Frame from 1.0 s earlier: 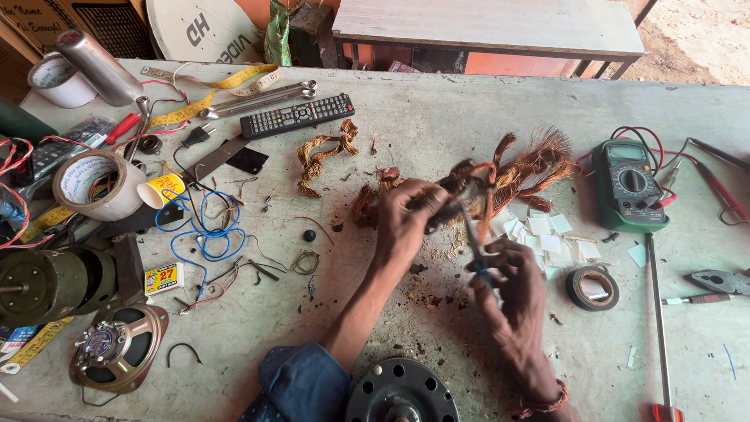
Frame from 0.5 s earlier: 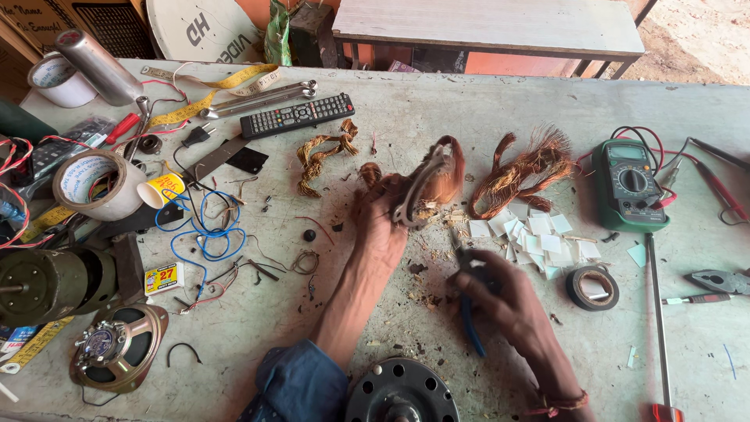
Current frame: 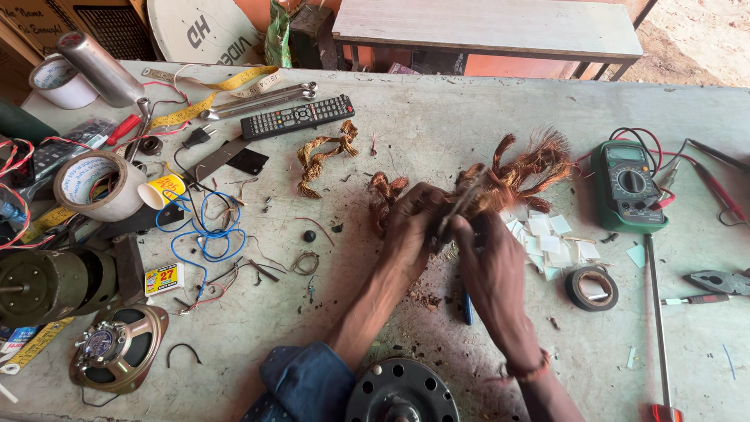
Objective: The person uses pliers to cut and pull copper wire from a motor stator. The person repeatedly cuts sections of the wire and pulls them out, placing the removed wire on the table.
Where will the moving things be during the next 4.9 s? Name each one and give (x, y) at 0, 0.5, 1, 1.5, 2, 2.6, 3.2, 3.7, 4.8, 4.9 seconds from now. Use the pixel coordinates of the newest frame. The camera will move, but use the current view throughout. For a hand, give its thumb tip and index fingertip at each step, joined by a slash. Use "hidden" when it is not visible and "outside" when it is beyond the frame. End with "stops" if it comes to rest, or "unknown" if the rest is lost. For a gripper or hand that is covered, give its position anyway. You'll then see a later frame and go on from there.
round motor stator with copper windings: (457, 209) (443, 218) (438, 218) (436, 217) (436, 217) (436, 218) (436, 217) (438, 218) stops
left hand: (438, 194)/(443, 204) (436, 192)/(418, 214) (427, 190)/(413, 181) (426, 191)/(421, 190) (426, 189)/(424, 202) (421, 188)/(409, 183) (425, 192)/(431, 184) (425, 196)/(408, 189) (425, 187)/(417, 217) (426, 188)/(417, 216)
right hand: (460, 222)/(468, 229) (442, 216)/(452, 226) (434, 216)/(448, 219) (434, 210)/(447, 218) (431, 209)/(449, 219) (431, 218)/(439, 222) (428, 215)/(448, 222) (430, 218)/(446, 223) (443, 213)/(452, 222) (447, 213)/(450, 215)

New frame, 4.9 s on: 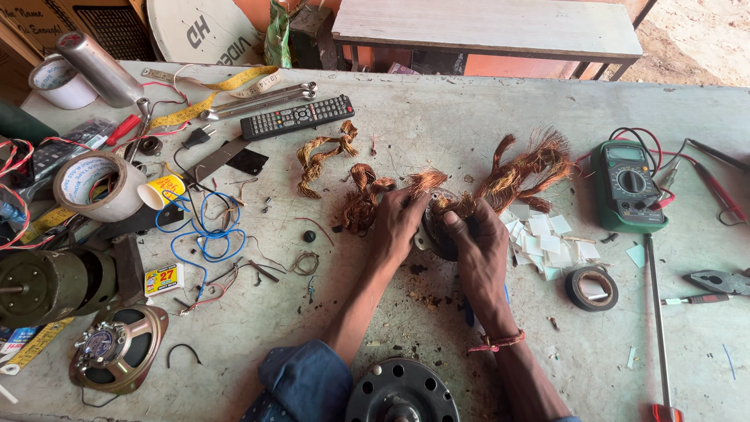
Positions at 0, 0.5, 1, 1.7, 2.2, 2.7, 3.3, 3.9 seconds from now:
small tuft of copper wire: (458, 206) (454, 207) (467, 194) (445, 192) (507, 162) (533, 197) (538, 211) (538, 211)
left hand: (426, 189)/(417, 217) (425, 192)/(412, 218) (430, 193)/(425, 203) (427, 195)/(430, 214) (422, 193)/(422, 204) (419, 194)/(418, 197) (418, 196)/(432, 178) (422, 196)/(435, 181)
right hand: (447, 214)/(450, 216) (442, 226)/(445, 215) (452, 203)/(445, 216) (455, 197)/(439, 224) (531, 159)/(514, 192) (550, 170)/(549, 188) (434, 217)/(443, 209) (424, 218)/(434, 219)

